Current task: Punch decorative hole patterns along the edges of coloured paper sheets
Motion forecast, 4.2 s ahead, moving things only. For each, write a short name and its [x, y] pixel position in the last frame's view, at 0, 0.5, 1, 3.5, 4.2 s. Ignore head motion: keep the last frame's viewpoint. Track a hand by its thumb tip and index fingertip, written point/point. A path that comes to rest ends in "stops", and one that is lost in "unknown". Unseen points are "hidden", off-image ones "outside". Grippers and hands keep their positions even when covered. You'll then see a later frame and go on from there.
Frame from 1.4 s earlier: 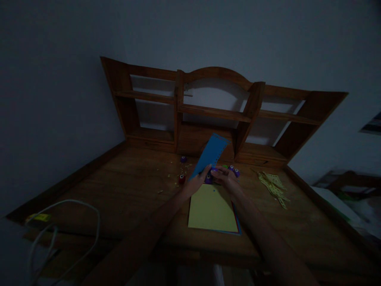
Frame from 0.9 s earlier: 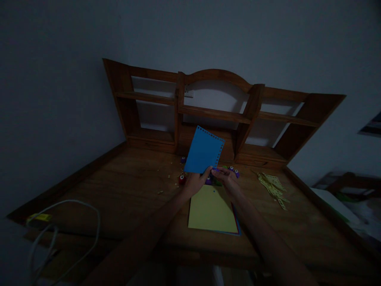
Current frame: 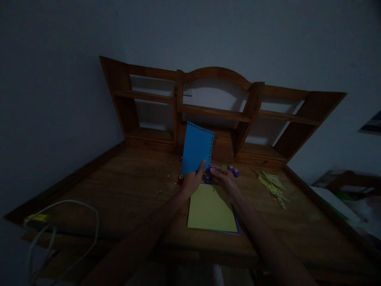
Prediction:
blue paper sheet: [198, 148] [185, 147] [186, 147] [191, 150] [202, 154]
purple craft punch: [213, 172] [209, 175] [210, 174] [230, 182] [230, 182]
left hand: [204, 163]/[202, 159] [198, 159]/[199, 166] [198, 159]/[199, 167] [200, 163]/[201, 171] [203, 166]/[202, 179]
right hand: [212, 170]/[210, 168] [209, 175]/[207, 172] [209, 175]/[207, 175] [210, 172]/[211, 183] [209, 172]/[205, 182]

